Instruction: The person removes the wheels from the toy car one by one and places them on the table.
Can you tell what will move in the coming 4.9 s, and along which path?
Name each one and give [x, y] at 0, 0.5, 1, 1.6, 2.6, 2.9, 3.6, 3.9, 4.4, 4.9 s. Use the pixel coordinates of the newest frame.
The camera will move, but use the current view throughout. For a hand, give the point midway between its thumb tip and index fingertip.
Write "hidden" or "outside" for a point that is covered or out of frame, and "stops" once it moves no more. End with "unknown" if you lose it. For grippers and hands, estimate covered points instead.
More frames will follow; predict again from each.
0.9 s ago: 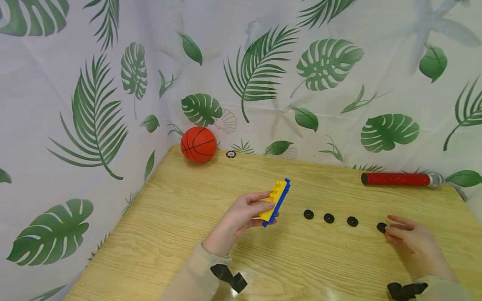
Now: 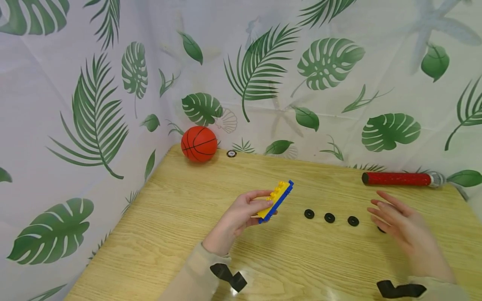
yellow and blue toy car body: [276, 201] [278, 202] [278, 203] [281, 206] [287, 217] [289, 216] [290, 216] [289, 220] [288, 224] [287, 227]
left hand: [278, 193] [279, 195] [280, 196] [283, 200] [290, 208] [287, 206] [284, 208] [282, 210] [281, 214] [280, 216]
right hand: [375, 195] [360, 192] [344, 192] [328, 196] [310, 205] [310, 206] [310, 209] [308, 214] [308, 217] [306, 222]

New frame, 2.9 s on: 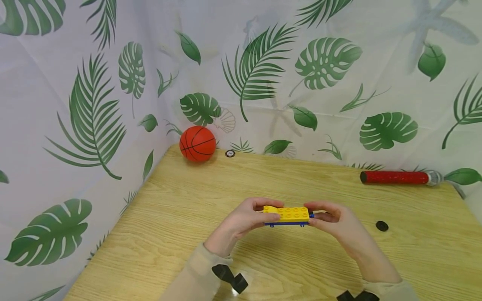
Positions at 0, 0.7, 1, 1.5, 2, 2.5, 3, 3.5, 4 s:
yellow and blue toy car body: [287, 216] [289, 216] [287, 219] [287, 223] [285, 226] [285, 229] [283, 232] stops
left hand: [286, 206] [282, 207] [280, 210] [280, 214] [279, 216] [277, 218] [276, 222] stops
right hand: [308, 205] [309, 208] [307, 213] [306, 216] [305, 221] [304, 224] [303, 228] stops

